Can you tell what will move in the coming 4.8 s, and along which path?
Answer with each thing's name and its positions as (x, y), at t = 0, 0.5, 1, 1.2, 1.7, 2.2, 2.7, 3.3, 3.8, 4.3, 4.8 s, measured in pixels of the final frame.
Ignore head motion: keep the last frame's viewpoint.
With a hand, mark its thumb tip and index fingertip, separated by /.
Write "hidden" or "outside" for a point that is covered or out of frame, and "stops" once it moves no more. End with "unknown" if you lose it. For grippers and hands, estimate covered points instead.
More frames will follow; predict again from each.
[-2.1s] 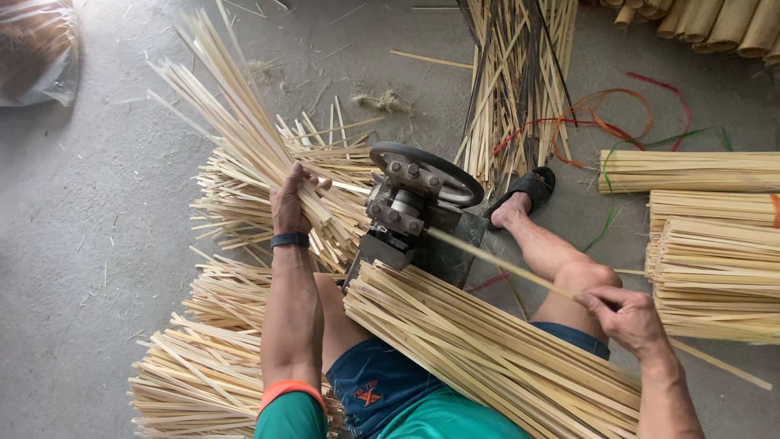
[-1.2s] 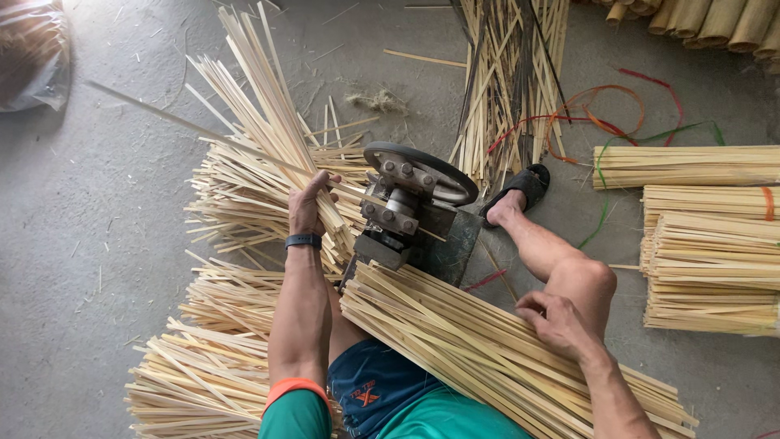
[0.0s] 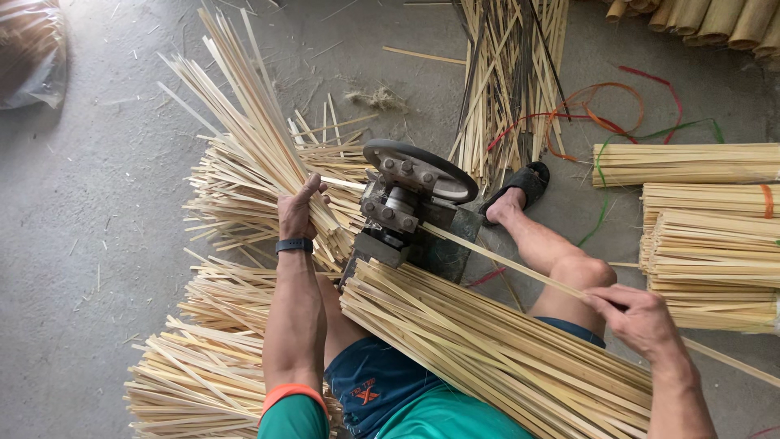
thick bunch of pale bamboo strips: (271, 140) (277, 132) (253, 140) (249, 147) (279, 130) (266, 148) (133, 283) (216, 376) (211, 382) stops
single bamboo strip: (597, 302) (423, 227) hidden hidden hidden hidden hidden hidden hidden hidden hidden
single bamboo strip: hidden hidden (562, 309) (592, 306) (465, 243) (207, 139) hidden hidden hidden hidden hidden
single bamboo strip: hidden hidden hidden hidden hidden hidden hidden hidden hidden (525, 283) (556, 281)
left hand: (314, 177)/(312, 172) (328, 179)/(328, 175) (297, 170)/(305, 174) (292, 172)/(298, 174) (331, 182)/(330, 175) (323, 176)/(326, 173) (226, 277)/(227, 280) (266, 355)/(214, 388) (286, 264)/(255, 262) (331, 228)/(321, 221) (350, 193)/(342, 188)
right hand: (590, 302)/(588, 294) (517, 281)/(520, 270) (552, 311)/(551, 304) (580, 297)/(579, 293) (530, 270)/(530, 266) (475, 298)/(474, 292) (398, 325)/(397, 319) (424, 308)/(425, 297) (488, 305)/(488, 294) (534, 289)/(535, 278) (524, 276)/(524, 265)

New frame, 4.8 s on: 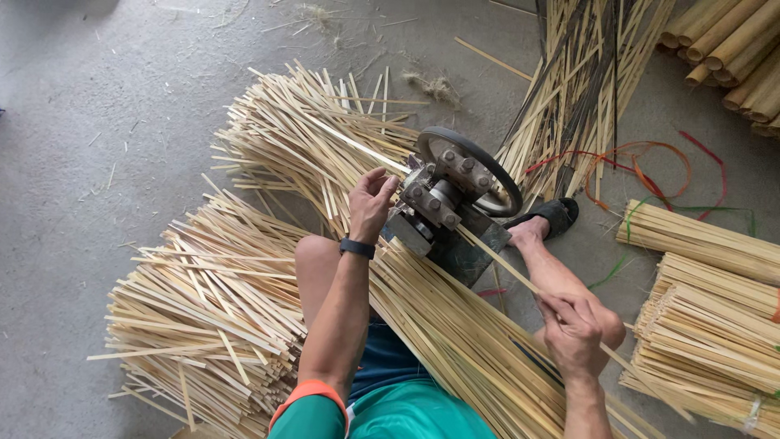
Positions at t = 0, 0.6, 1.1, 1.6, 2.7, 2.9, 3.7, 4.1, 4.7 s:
slim bunch of pale bamboo strips: hidden hidden hidden (359, 93) (363, 98) (355, 95) (359, 94) (362, 91) (346, 70)
single bamboo strip: (573, 321) (308, 83) (348, 118) hidden hidden hidden hidden hidden hidden
single bamboo strip: hidden (543, 329) (588, 335) (406, 185) hidden hidden hidden hidden hidden
single bamboo strip: hidden hidden hidden (561, 340) (344, 121) hidden hidden hidden hidden
single bamboo strip: hidden hidden hidden hidden (569, 369) (588, 359) hidden hidden hidden
single bamboo strip: hidden hidden hidden hidden hidden hidden (529, 309) (516, 269) (309, 83)
left hand: (394, 179)/(385, 171) (382, 148)/(385, 144) (363, 147)/(373, 150) (380, 146)/(387, 155) (377, 146)/(382, 156) (369, 144)/(375, 152) (384, 148)/(384, 151) (390, 148)/(392, 152) (374, 143)/(379, 153)
right hand: (542, 307)/(545, 296) (534, 331)/(532, 323) (566, 319)/(574, 310) (542, 333)/(546, 322) (516, 337)/(517, 334) (551, 338)/(549, 331) (541, 324)/(539, 316) (535, 297)/(537, 279) (516, 333)/(514, 333)

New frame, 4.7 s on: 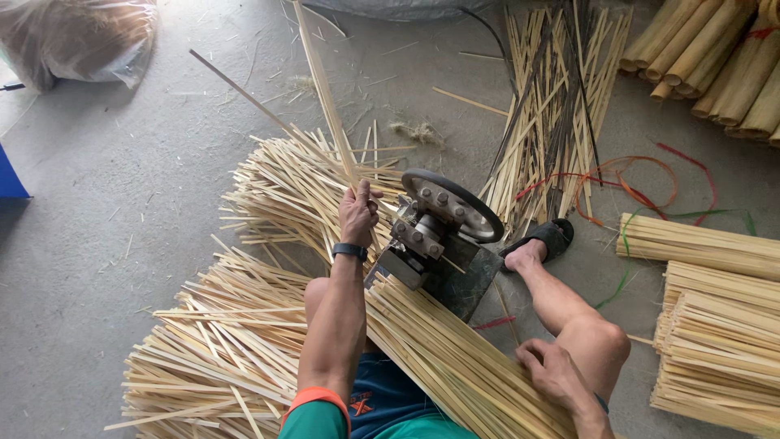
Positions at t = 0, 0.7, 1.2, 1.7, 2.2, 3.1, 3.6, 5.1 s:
slim bunch of pale bamboo strips: (331, 119) (309, 139) (320, 135) (331, 140) (333, 135) (328, 139) (321, 145) (318, 152)
single bamboo strip: hidden hidden (573, 367) (591, 375) (601, 352) (287, 135) hidden hidden
single bamboo strip: hidden hidden hidden hidden hidden (573, 358) (576, 336) hidden
left hand: (362, 181)/(369, 189) (343, 186)/(352, 193) (351, 185)/(359, 194) (359, 188)/(367, 199) (366, 185)/(371, 188) (359, 182)/(370, 190) (359, 185)/(361, 193) (345, 179)/(355, 186)
right hand: (520, 353)/(520, 353) (514, 361)/(520, 349) (534, 361)/(533, 346) (546, 358)/(545, 348) (577, 343)/(582, 333) (570, 360)/(568, 353) (548, 323)/(553, 312) (566, 340)/(567, 333)

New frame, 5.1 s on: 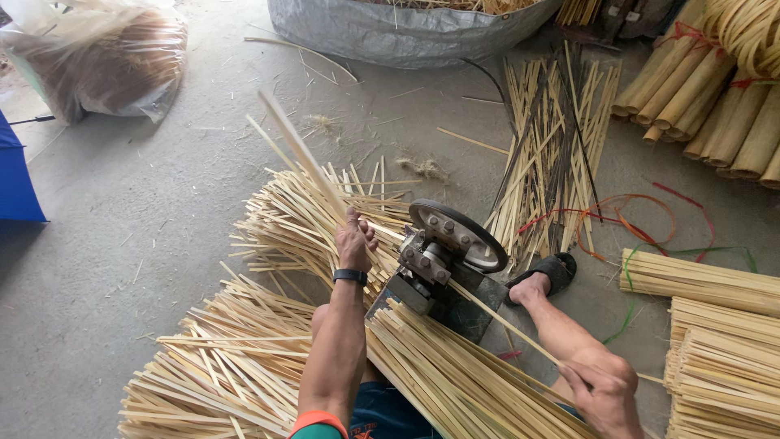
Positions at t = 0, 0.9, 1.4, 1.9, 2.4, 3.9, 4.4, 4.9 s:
slim bunch of pale bamboo strips: (323, 183) (323, 178) (306, 200) (297, 193) (339, 187) (341, 178) (326, 177) (333, 181)
single bamboo strip: (555, 360) (295, 179) hidden hidden hidden hidden hidden hidden
single bamboo strip: hidden hidden hidden (571, 388) (557, 356) hidden hidden hidden
single bamboo strip: hidden hidden hidden hidden hidden hidden (573, 389) (558, 354)
left hand: (348, 208)/(357, 215) (348, 206)/(355, 216) (335, 215)/(346, 219) (335, 217)/(341, 225) (376, 225)/(376, 226) (370, 214)/(379, 224) (351, 209)/(359, 216) (365, 212)/(365, 215)
right hand: (563, 370)/(565, 363) (545, 384)/(545, 378) (537, 385)/(538, 376) (588, 394)/(587, 389) (558, 357)/(562, 352) (545, 373)/(555, 363) (579, 391)/(580, 385) (561, 358)/(565, 350)

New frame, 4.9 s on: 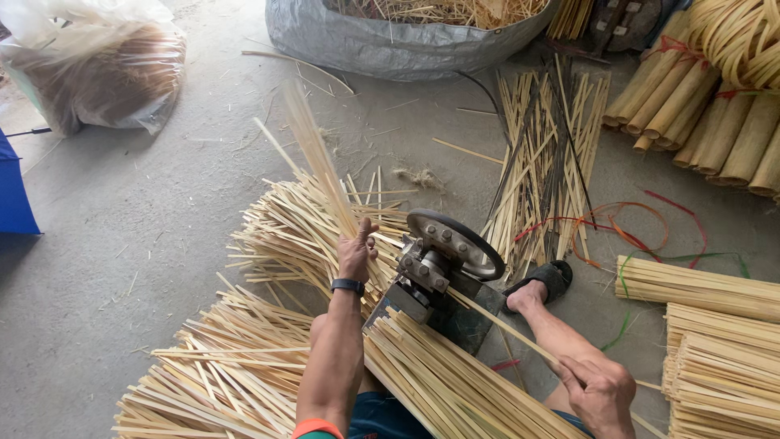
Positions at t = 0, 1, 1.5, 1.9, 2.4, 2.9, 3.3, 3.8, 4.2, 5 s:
slim bunch of pale bamboo strips: (331, 189) (313, 198) (331, 194) (345, 184) (332, 183) (332, 191) (341, 185) (333, 190) (314, 195) (337, 181)
single bamboo strip: hidden (563, 403) (560, 361) (411, 254) hidden hidden hidden hidden hidden hidden
single bamboo strip: hidden hidden hidden hidden (553, 396) (566, 368) (500, 326) (302, 183) hidden hidden
single bamboo strip: hidden hidden hidden hidden hidden hidden hidden hidden (588, 411) (524, 333)
left hand: (364, 220)/(364, 223) (342, 218)/(348, 229) (371, 225)/(368, 224) (374, 219)/(377, 226) (362, 217)/(368, 223) (362, 221)/(363, 228) (372, 229)/(377, 236) (362, 225)/(367, 232) (346, 220)/(353, 231) (374, 225)/(374, 228)
right hand: (560, 367)/(564, 359) (570, 409)/(573, 397) (560, 366)/(566, 359) (545, 397)/(549, 387) (560, 398)/(555, 394) (559, 365)/(558, 358) (552, 382)/(562, 371) (571, 402)/(575, 391) (615, 409)/(617, 399) (557, 359)/(564, 346)

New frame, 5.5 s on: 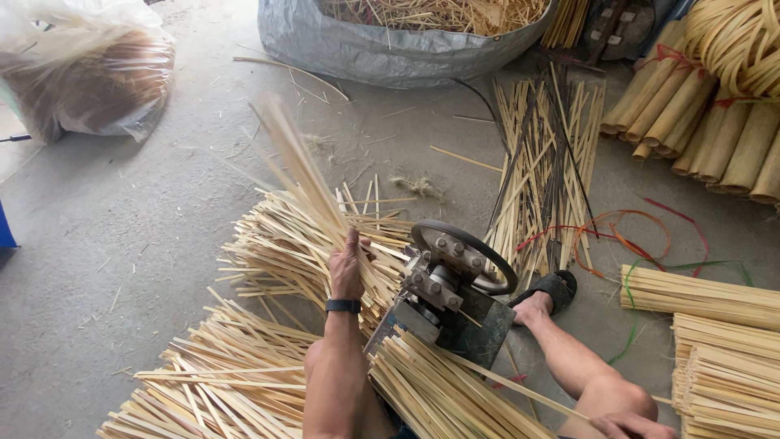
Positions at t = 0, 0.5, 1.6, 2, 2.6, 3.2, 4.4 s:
slim bunch of pale bamboo strips: (321, 201) (324, 204) (334, 202) (312, 212) (332, 211) (340, 205) (332, 213)
single bamboo strip: (579, 415) (573, 389) (295, 194) hidden hidden hidden hidden
single bamboo strip: hidden hidden hidden (574, 421) (573, 384) (408, 271) hidden
left hand: (351, 230)/(357, 235) (364, 238)/(359, 234) (368, 236)/(367, 234) (346, 231)/(352, 238) (372, 240)/(370, 242) (375, 237)/(371, 238) (362, 236)/(364, 231)
right hand: (512, 360)/(487, 348) (520, 360)/(493, 346) (505, 344)/(498, 339) (512, 352)/(498, 346) (517, 365)/(501, 352) (520, 370)/(501, 353) (517, 362)/(496, 352)

